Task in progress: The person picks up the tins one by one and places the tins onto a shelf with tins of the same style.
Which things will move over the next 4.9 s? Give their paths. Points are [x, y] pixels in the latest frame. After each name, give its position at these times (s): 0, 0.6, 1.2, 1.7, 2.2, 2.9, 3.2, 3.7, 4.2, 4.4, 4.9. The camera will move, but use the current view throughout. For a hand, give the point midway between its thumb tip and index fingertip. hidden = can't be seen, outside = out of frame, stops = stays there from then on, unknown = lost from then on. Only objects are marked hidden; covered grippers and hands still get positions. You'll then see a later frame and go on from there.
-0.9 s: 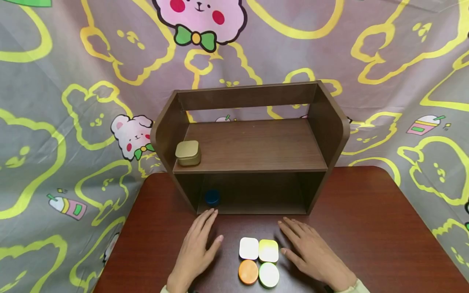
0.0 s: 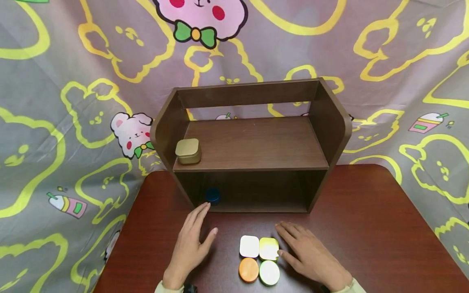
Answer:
left hand: [213, 217] [208, 213] [206, 210] [202, 209] [198, 207] [192, 203] [190, 201] [183, 198] [178, 196] [177, 194] [173, 191]

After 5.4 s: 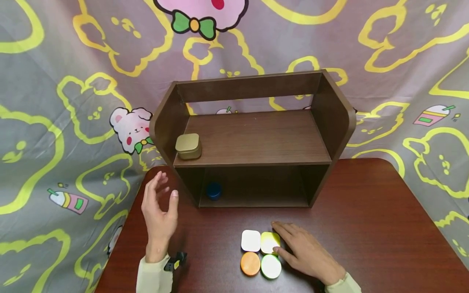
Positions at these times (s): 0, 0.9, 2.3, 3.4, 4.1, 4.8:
left hand: [168, 182] [168, 173] [169, 159] stops

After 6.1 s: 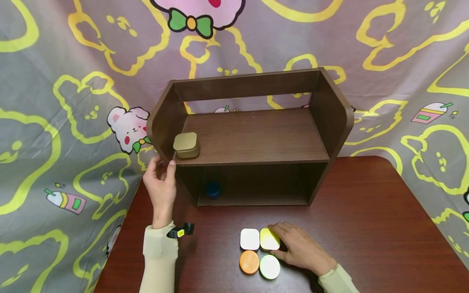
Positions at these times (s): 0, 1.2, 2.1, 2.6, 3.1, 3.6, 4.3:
yellow square tin: [270, 239] [272, 234] [273, 231] [271, 229] [269, 228] [268, 227] [267, 225]
right hand: [270, 241] [273, 237] [273, 235] [271, 232] [269, 231] stops

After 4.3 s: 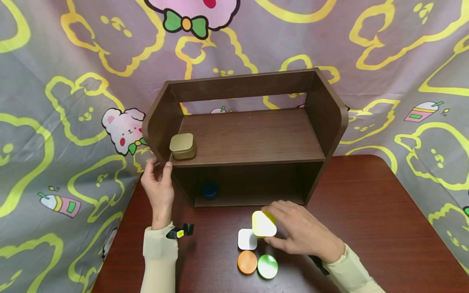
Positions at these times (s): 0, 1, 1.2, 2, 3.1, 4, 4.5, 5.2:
yellow square tin: [264, 225] [263, 219] [262, 217] [261, 216] [259, 210] [255, 203] [254, 199] [255, 190]
right hand: [263, 228] [263, 223] [262, 221] [260, 219] [259, 212] [255, 205] [253, 201] [254, 191]

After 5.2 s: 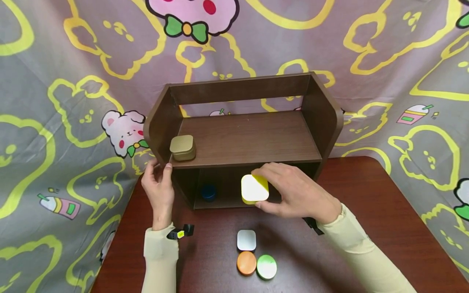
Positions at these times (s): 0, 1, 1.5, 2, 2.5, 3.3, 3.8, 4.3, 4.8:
yellow square tin: [254, 190] [253, 179] [252, 176] [252, 170] [252, 163] [246, 157] [244, 150] [243, 144] [245, 139]
right hand: [254, 191] [253, 182] [252, 177] [252, 171] [251, 165] [246, 157] [244, 151] [243, 144] [245, 139]

